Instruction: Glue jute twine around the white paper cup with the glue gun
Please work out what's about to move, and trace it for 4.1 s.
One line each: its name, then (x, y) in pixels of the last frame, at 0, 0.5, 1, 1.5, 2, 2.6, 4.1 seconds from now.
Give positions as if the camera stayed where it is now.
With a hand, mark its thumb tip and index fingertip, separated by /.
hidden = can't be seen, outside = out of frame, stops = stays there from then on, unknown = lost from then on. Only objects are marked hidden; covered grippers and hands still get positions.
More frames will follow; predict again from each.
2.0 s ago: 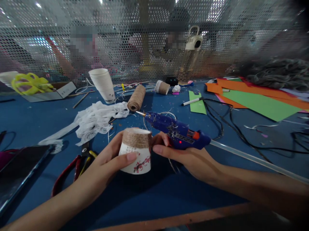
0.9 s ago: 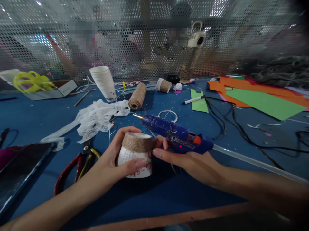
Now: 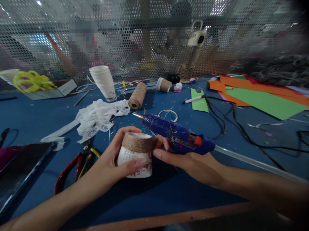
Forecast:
white paper cup wrapped with twine: (137, 155) (134, 153) (133, 146) (127, 143) (124, 142) stops
blue hot glue gun: (182, 137) (182, 136) (182, 138) (200, 147) (202, 150) (197, 153) (196, 154)
strand of jute twine: (154, 151) (152, 150) (151, 149) (151, 145) (152, 147) (151, 151) (149, 152)
left hand: (149, 155)/(137, 134) (149, 154)/(136, 131) (144, 148)/(137, 128) (134, 142)/(133, 127) (127, 145)/(130, 126) (128, 145)/(128, 124) (128, 144)/(128, 124)
right hand: (152, 152)/(168, 154) (152, 152)/(169, 155) (151, 151)/(168, 156) (162, 159)/(167, 150) (172, 150)/(183, 159) (174, 154)/(182, 161) (175, 154)/(186, 161)

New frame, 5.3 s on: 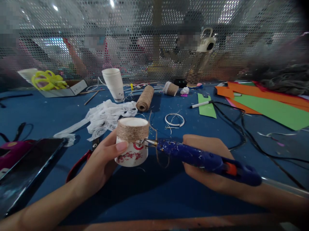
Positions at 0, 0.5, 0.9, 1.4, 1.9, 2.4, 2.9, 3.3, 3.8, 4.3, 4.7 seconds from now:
left hand: (131, 138)/(138, 119) (138, 152)/(139, 126) (137, 153)/(138, 127) (139, 152)/(140, 127) (138, 152)/(141, 128) (138, 151)/(139, 122) (137, 153)/(138, 129) (139, 151)/(138, 123) (138, 151)/(137, 122) (137, 152)/(138, 126) (136, 153)/(138, 129)

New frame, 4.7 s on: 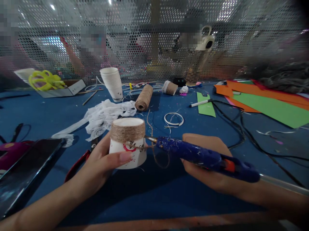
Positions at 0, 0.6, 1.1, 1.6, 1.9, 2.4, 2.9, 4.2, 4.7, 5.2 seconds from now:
white paper cup wrapped with twine: (128, 143) (128, 144) (129, 142) (127, 142) (128, 142) (136, 143) (140, 150) (127, 169) (135, 152) (142, 154)
blue hot glue gun: (206, 157) (207, 158) (206, 155) (206, 156) (205, 155) (212, 146) (199, 138) (211, 114) (206, 120) (191, 135)
strand of jute twine: (154, 155) (156, 155) (157, 153) (156, 153) (155, 153) (159, 152) (164, 153) (170, 141) (173, 145) (162, 150)
left hand: (134, 153)/(137, 128) (132, 151)/(136, 129) (132, 150)/(134, 120) (130, 148)/(137, 125) (130, 148)/(137, 126) (143, 147)/(143, 129) (149, 155)/(148, 133) (114, 185)/(154, 153) (135, 161)/(148, 139) (150, 160)/(149, 135)
right hand: (182, 158)/(198, 166) (182, 158)/(198, 166) (183, 156)/(198, 163) (182, 157)/(196, 164) (183, 157)/(198, 164) (175, 149)/(190, 153) (169, 150)/(175, 143) (186, 124)/(195, 122) (180, 126)/(190, 129) (165, 152)/(179, 145)

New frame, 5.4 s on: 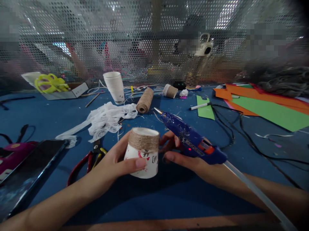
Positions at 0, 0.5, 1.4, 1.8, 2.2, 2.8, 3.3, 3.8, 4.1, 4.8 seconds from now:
white paper cup wrapped with twine: (142, 153) (138, 145) (138, 149) (138, 150) (140, 153) (141, 156) (142, 159) (143, 161) (144, 163) (146, 163)
blue hot glue gun: (190, 138) (200, 135) (201, 132) (196, 131) (195, 133) (192, 135) (190, 138) (189, 140) (188, 141) (191, 139)
strand of jute twine: (161, 153) (160, 146) (162, 145) (161, 145) (162, 147) (162, 149) (162, 152) (163, 154) (163, 155) hidden
left hand: (150, 158)/(150, 135) (149, 147)/(141, 132) (150, 149)/(138, 133) (150, 151)/(138, 133) (151, 156)/(139, 135) (154, 163)/(140, 136) (153, 165)/(141, 137) (155, 169)/(144, 137) (155, 172)/(147, 139) (154, 169)/(152, 134)
right hand: (164, 155)/(176, 146) (168, 149)/(184, 149) (173, 141)/(187, 147) (169, 141)/(182, 146) (168, 144)/(180, 150) (167, 147)/(180, 152) (165, 151)/(178, 152) (162, 153)/(178, 152) (160, 155)/(177, 153) (164, 148)/(179, 151)

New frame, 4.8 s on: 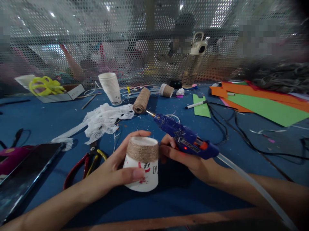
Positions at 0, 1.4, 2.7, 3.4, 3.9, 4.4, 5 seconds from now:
white paper cup wrapped with twine: (142, 163) (141, 149) (147, 151) (146, 152) (145, 151) (138, 147) (136, 149)
blue hot glue gun: (185, 138) (183, 123) (181, 131) (181, 133) (177, 136) (180, 128) (179, 129)
left hand: (149, 169)/(148, 135) (143, 143)/(144, 134) unknown
right hand: (158, 148)/(174, 150) (163, 135)/(166, 138) (159, 172)/(156, 135) (158, 172)/(157, 139) (155, 171)/(158, 141) (155, 151)/(162, 143) (156, 142)/(159, 144)

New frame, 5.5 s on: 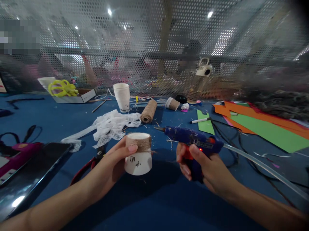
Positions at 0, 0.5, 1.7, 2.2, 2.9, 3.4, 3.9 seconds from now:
blue hot glue gun: (194, 141) (196, 156) (195, 167) (194, 166) (194, 168) (194, 163) (194, 165)
right hand: (185, 145)/(178, 162) (174, 164)/(179, 170) (180, 170)/(189, 177) (180, 169)/(191, 176) (180, 170)/(192, 177) (180, 166)/(190, 173) (180, 167)/(190, 175)

